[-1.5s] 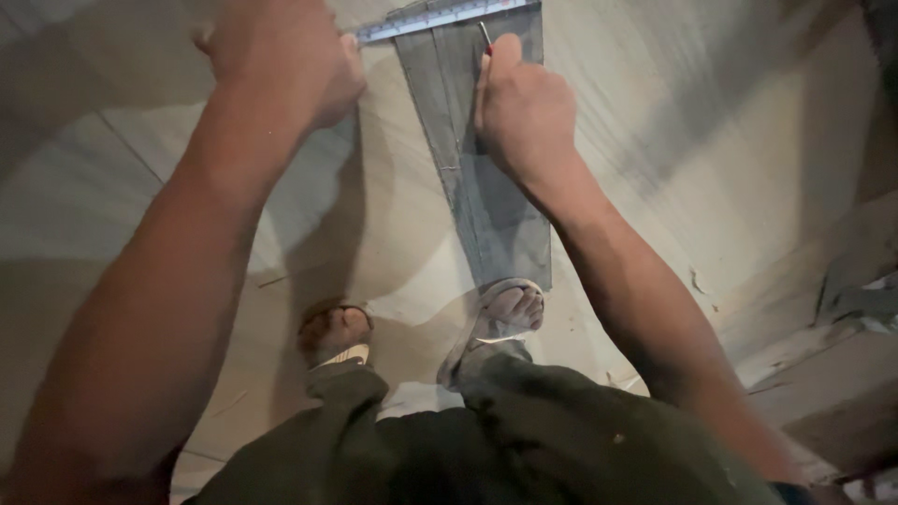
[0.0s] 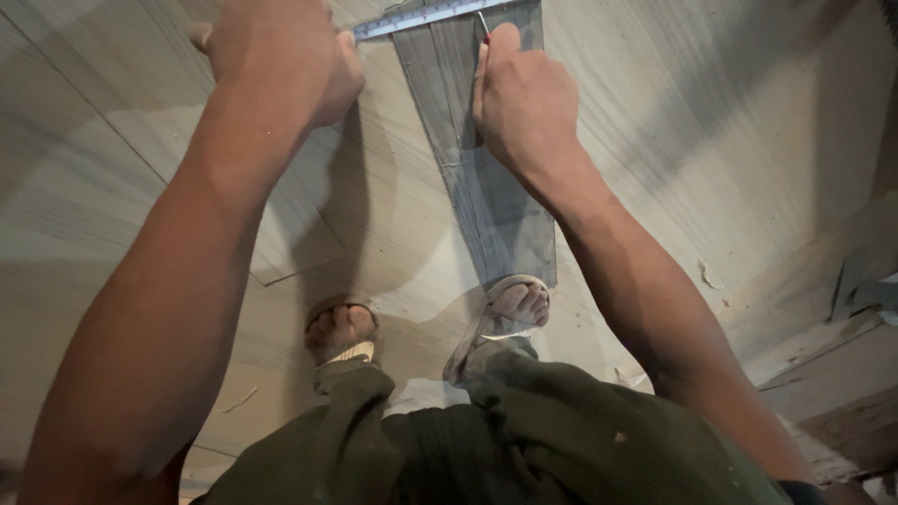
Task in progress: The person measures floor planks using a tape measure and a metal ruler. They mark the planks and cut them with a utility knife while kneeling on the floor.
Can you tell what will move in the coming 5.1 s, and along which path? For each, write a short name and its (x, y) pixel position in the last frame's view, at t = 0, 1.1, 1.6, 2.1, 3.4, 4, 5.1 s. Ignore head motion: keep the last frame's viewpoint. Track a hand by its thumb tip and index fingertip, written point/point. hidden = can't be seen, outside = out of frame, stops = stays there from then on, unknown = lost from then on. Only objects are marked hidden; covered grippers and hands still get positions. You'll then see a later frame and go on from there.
right hand: (482, 46)/(501, 60) (480, 50)/(500, 63) (478, 53)/(499, 67) (477, 55)/(500, 69) (472, 62)/(491, 66) (476, 58)/(495, 67) (484, 59)/(492, 66)

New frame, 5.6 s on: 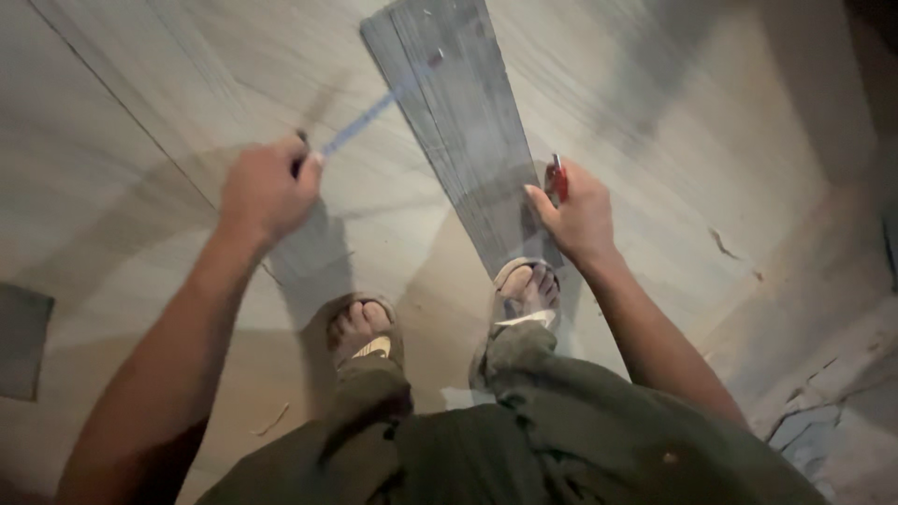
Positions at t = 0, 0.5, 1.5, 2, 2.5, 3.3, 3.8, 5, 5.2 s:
black and red tape measure: (309, 157) (329, 204) (393, 231) (397, 232) (390, 234) (402, 262) (413, 272) (424, 267) (416, 272)
red utility knife: (560, 181) (532, 146) (490, 87) (504, 116) (516, 141) (502, 152) hidden (526, 211) (533, 207)
grey floor plank: (452, 105) (425, 92) (446, 139) (450, 152) (447, 162) (443, 184) hidden (434, 173) (438, 175)
left hand: (317, 157)/(300, 166) (345, 205)/(334, 214) (384, 236)/(373, 240) (384, 240)/(370, 250) (385, 240)/(385, 241) (401, 260)/(408, 254) (425, 239)/(421, 228) (438, 227)/(437, 236) (436, 230)/(437, 244)
right hand: (528, 188)/(549, 180) (505, 159)/(519, 153) (463, 84)/(481, 96) (481, 90)/(489, 111) (490, 115)/(492, 123) (480, 120)/(488, 137) unknown

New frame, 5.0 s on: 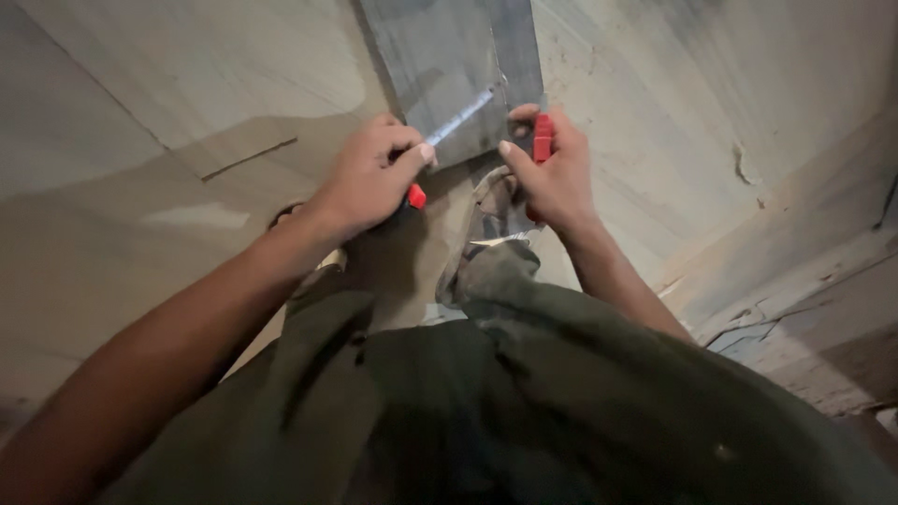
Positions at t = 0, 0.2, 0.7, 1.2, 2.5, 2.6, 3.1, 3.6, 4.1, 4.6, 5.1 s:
black and red tape measure: (407, 196) (397, 204) (402, 207) (406, 208) (405, 165) (407, 157) stops
red utility knife: (542, 144) (554, 144) (554, 146) (558, 140) (509, 107) (511, 103) (506, 77) (504, 74) (497, 71) stops
grey floor plank: (438, 70) (444, 78) (445, 75) (443, 79) (432, 71) (437, 67) (439, 57) (434, 48) (430, 50) (432, 49) (438, 52)
left hand: (432, 149)/(427, 157) (431, 155)/(427, 170) (433, 158)/(401, 189) (437, 162)/(399, 178) (420, 102)/(385, 121) (428, 90)/(392, 115) (434, 83)/(393, 115) stops
right hand: (504, 146)/(516, 122) (513, 141)/(523, 127) (513, 152)/(527, 112) (522, 139)/(524, 120) (507, 118)/(514, 112) (507, 114)/(512, 104) (503, 87)/(519, 91) (499, 80)/(519, 92) (496, 79)/(517, 92) (493, 77)/(514, 92) (497, 89)/(518, 99)

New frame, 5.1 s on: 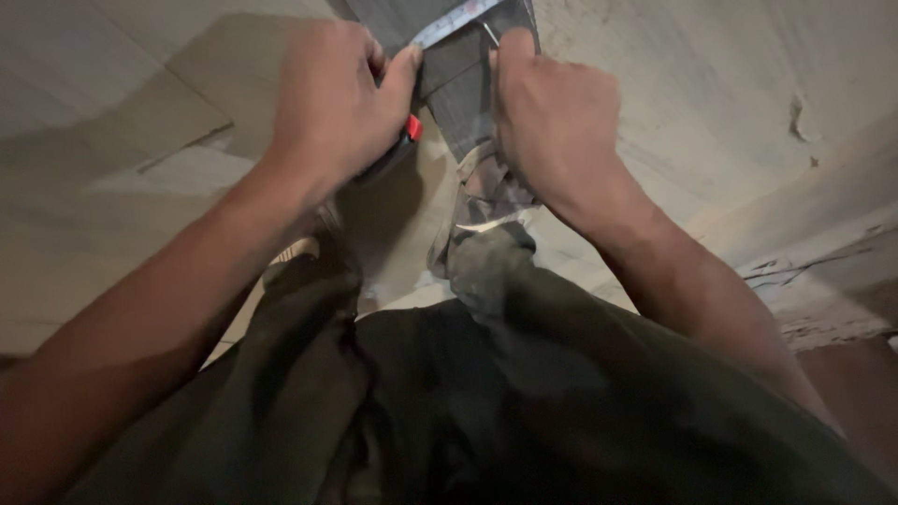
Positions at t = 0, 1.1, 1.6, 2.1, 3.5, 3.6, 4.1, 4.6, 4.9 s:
black and red tape measure: (401, 140) (401, 144) (398, 143) (391, 144) (379, 168) (379, 163) (393, 156) stops
red utility knife: (494, 39) (487, 44) (484, 65) (481, 62) (537, 41) (537, 46) (542, 57) (544, 58) (510, 67)
grey floor plank: (428, 17) (437, 19) (437, 26) (443, 56) (446, 58) (449, 57) (458, 71) stops
left hand: (417, 54)/(383, 88) (410, 55)/(379, 87) (407, 60)/(375, 91) (405, 64)/(373, 90) (415, 90)/(385, 107) (418, 88)/(384, 101) (421, 80)/(384, 84) (423, 85)/(382, 100) (427, 83)/(386, 89)
right hand: (497, 61)/(520, 73) (500, 78)/(512, 75) (508, 93)/(516, 84) (509, 81)/(534, 83) (514, 77)/(532, 54) (511, 82)/(531, 59) (513, 56)/(532, 61) (515, 57)/(527, 58) (509, 87)/(520, 84)

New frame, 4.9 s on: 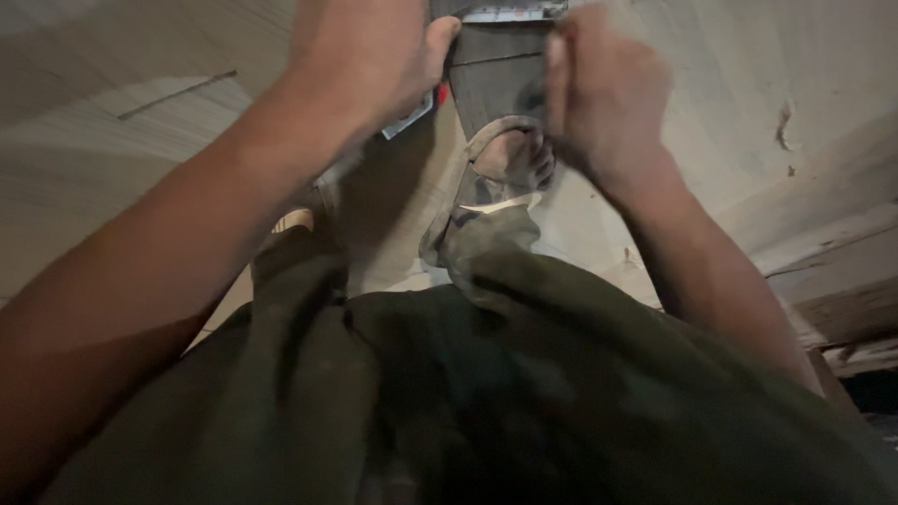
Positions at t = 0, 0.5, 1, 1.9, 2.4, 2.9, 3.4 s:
black and red tape measure: (415, 111) (419, 115) (417, 116) (414, 119) (181, 38) (185, 44) hidden
red utility knife: (551, 25) (491, 35) (487, 37) (487, 43) (686, 42) (649, 46) (632, 44)
left hand: (459, 30)/(410, 33) (455, 35)/(415, 30) (454, 30)/(419, 28) (458, 37)/(416, 25) outside (224, 30)/outside outside
right hand: (549, 47)/(561, 45) (519, 70)/(529, 62) (523, 72)/(526, 57) (513, 69)/(527, 57) (655, 23)/(657, 44) (581, 59)/(646, 28) (565, 76)/(640, 20)

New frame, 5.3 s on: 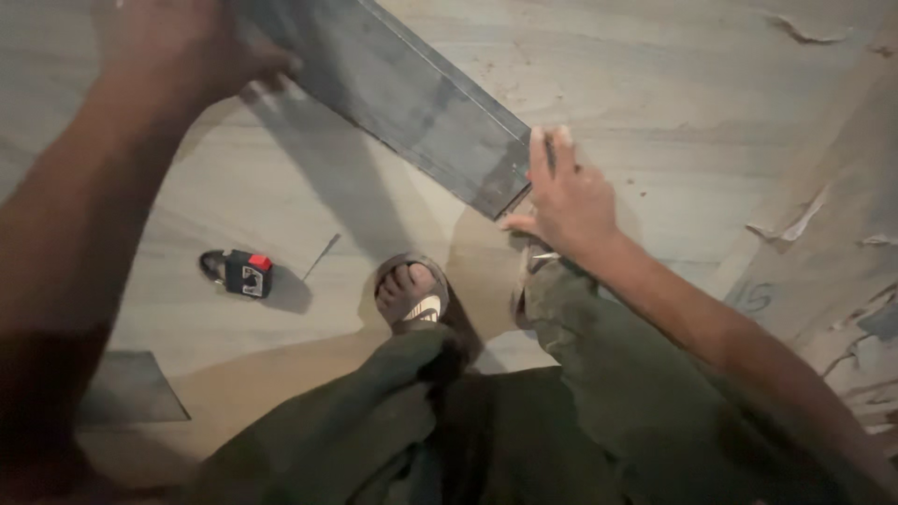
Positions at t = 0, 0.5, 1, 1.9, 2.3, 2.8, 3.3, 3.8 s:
red utility knife: hidden (539, 158) (533, 155) (590, 137) (558, 174) (565, 171) (552, 161) (554, 123)
grey floor plank: (386, 91) (390, 92) (382, 94) (352, 121) (347, 118) (352, 118) (365, 120) (374, 109)
grey floor plank: (428, 70) hidden hidden hidden (349, 89) (363, 80) (404, 76) hidden
right hand: (508, 226)/(540, 128) (513, 208)/(553, 114) (510, 203)/(550, 120) (545, 150)/(572, 117) (533, 171)/(534, 137) (535, 169)/(542, 138) (535, 166)/(548, 116) (524, 176)/(558, 83)

